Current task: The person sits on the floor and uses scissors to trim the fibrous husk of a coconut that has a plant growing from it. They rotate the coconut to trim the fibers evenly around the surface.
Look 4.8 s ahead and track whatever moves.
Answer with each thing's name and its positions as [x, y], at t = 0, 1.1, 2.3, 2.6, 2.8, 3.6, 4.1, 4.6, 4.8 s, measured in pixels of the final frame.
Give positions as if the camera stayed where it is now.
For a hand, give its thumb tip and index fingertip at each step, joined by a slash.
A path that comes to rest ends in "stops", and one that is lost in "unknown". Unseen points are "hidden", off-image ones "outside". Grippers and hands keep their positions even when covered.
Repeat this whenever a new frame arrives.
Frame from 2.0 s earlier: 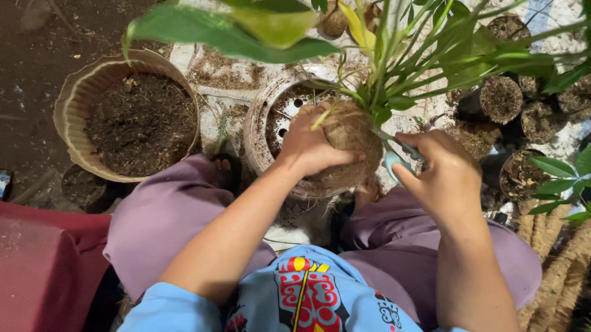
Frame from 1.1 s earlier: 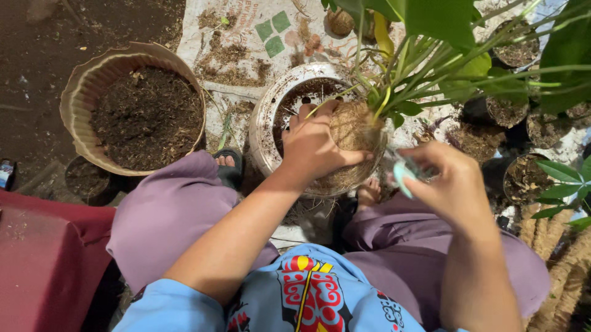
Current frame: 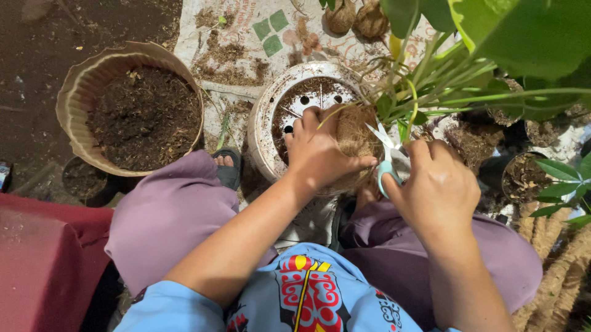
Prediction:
scissors with light teal handles: [389, 150] [389, 157] [350, 145] [387, 155] [439, 161] [390, 137] stops
left hand: [375, 168]/[336, 105] [371, 167]/[341, 104] [359, 163]/[336, 105] [363, 161]/[330, 104] [356, 153]/[321, 100] stops
right hand: [386, 177]/[410, 151] [383, 182]/[404, 157] [365, 154]/[357, 132] [391, 167]/[395, 138] [443, 180]/[442, 151] [396, 161]/[394, 125] [398, 160]/[395, 125] [398, 162]/[393, 128] [392, 160]/[388, 126]

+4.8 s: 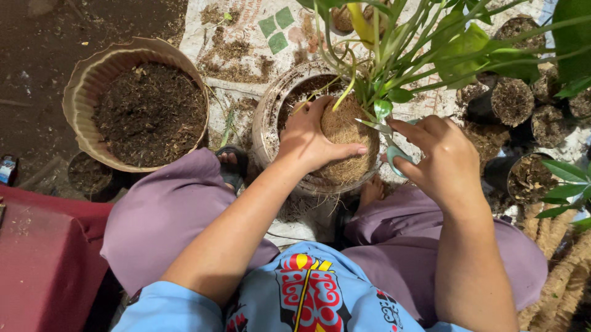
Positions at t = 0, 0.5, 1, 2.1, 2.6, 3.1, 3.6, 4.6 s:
scissors with light teal handles: [391, 136] [395, 139] [397, 144] [384, 142] [381, 143] [389, 149] [388, 159] [400, 155]
left hand: [363, 154]/[329, 98] [363, 157]/[327, 98] [366, 158]/[323, 97] [365, 159]/[320, 103] [368, 160]/[320, 99] [367, 149]/[335, 104] [370, 153]/[339, 104] [370, 165]/[343, 109]
right hand: [396, 159]/[392, 125] [402, 161]/[398, 127] [407, 166]/[400, 131] [390, 158]/[389, 130] [382, 162]/[389, 131] [388, 162]/[397, 137] [385, 178]/[399, 152] [393, 176]/[414, 157]

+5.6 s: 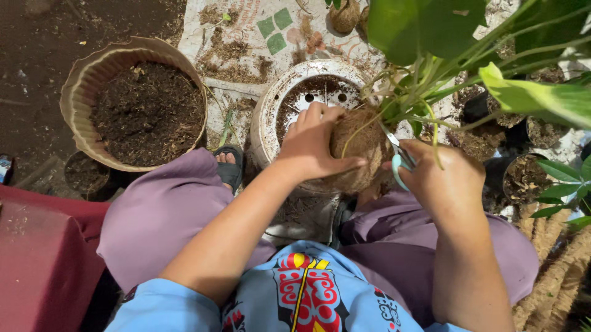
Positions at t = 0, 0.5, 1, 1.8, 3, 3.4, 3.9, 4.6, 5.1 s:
coconut fiber ball with leafy plant: [358, 148] [356, 148] [351, 145] [345, 137] [350, 136] [350, 136] [350, 136] [351, 136] [355, 142]
scissors with light teal handles: [399, 153] [394, 168] [386, 152] [375, 164] [386, 142] [382, 144] [386, 141] [386, 144] [390, 139]
left hand: [361, 168]/[339, 112] [357, 170]/[340, 107] [361, 159]/[330, 108] [350, 156]/[317, 96] [366, 160]/[326, 102] [366, 161]/[325, 103] [366, 161]/[325, 103] [366, 162]/[323, 105] [359, 158]/[328, 114]
right hand: [390, 167]/[404, 145] [398, 191]/[398, 155] [390, 173]/[392, 138] [384, 182]/[373, 148] [387, 164]/[395, 132] [384, 169]/[392, 138] [385, 163]/[395, 132] [385, 169]/[392, 141] [381, 159]/[396, 123]

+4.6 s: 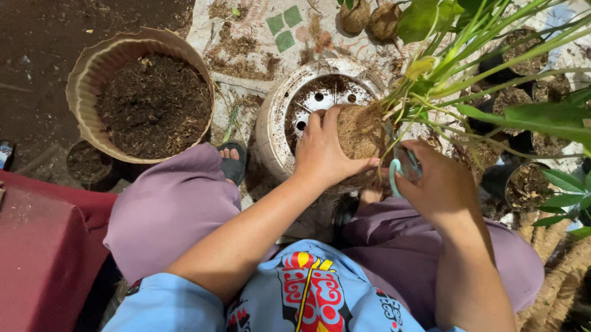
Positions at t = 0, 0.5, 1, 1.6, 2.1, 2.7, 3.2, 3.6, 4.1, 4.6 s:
coconut fiber ball with leafy plant: [360, 139] [363, 145] [364, 155] [351, 136] stops
scissors with light teal handles: [396, 149] [400, 145] [400, 160] [390, 157] [403, 182] [396, 150] [395, 148] [395, 146] [390, 148] [390, 147]
left hand: [374, 166]/[334, 107] [367, 162]/[338, 116] [366, 175]/[352, 123] [361, 154]/[325, 101] [363, 157]/[322, 103] [366, 161]/[327, 101] [365, 161]/[331, 102] [364, 163]/[331, 104] stops
right hand: [394, 174]/[402, 147] [390, 164]/[407, 128] [394, 179]/[404, 141] [389, 183]/[400, 146] [405, 209]/[433, 164] [398, 173]/[416, 147] [401, 172]/[419, 146] [401, 172]/[416, 143] [391, 171]/[411, 139] [391, 163]/[406, 144]

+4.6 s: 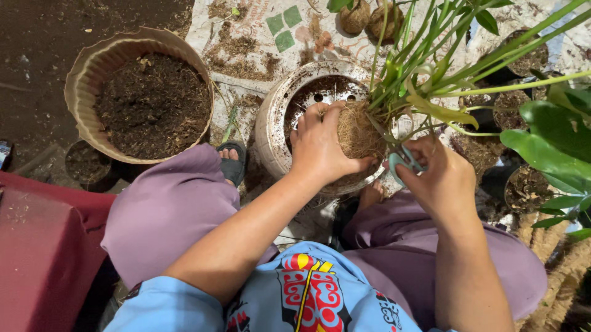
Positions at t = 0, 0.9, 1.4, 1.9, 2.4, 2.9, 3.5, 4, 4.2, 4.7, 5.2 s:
coconut fiber ball with leafy plant: [358, 137] [358, 136] [357, 137] [359, 138] [358, 146] [364, 149] [372, 147] [373, 146] [373, 146] [369, 148] [364, 145]
scissors with light teal handles: [394, 148] [392, 152] [389, 152] [394, 158] [391, 160] [399, 159] [395, 161] [397, 159] [393, 173] [404, 171] [402, 157]
left hand: [369, 164]/[340, 105] [370, 167]/[340, 102] [373, 170]/[338, 106] [370, 169]/[337, 105] [358, 175]/[332, 110] [376, 181]/[347, 109] [381, 181]/[347, 111] [386, 181]/[347, 113] [379, 182]/[347, 112] [372, 172]/[349, 107] [375, 170]/[352, 108]
right hand: [396, 164]/[411, 144] [390, 175]/[409, 150] [385, 174]/[405, 148] [394, 175]/[403, 155] [387, 182]/[411, 149] [399, 186]/[414, 153] [386, 181]/[411, 165] [393, 181]/[409, 162] [393, 193]/[402, 172] [398, 193]/[417, 159] [394, 178]/[414, 150]

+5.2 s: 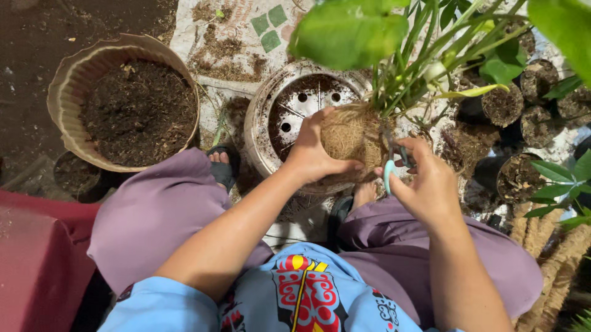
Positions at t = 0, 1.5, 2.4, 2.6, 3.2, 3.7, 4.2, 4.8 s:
coconut fiber ball with leafy plant: [353, 142] [345, 132] stops
scissors with light teal handles: [390, 152] [391, 148] [394, 143] [392, 139] [396, 145] [395, 147] [385, 162] [397, 147]
left hand: [364, 166]/[339, 107] [362, 162]/[319, 102] stops
right hand: [383, 173]/[401, 144] [389, 169]/[396, 139] [401, 167]/[401, 134] [398, 163]/[399, 132] [393, 161]/[398, 130] [403, 171]/[406, 138] [394, 184]/[392, 151] [398, 169]/[405, 139]

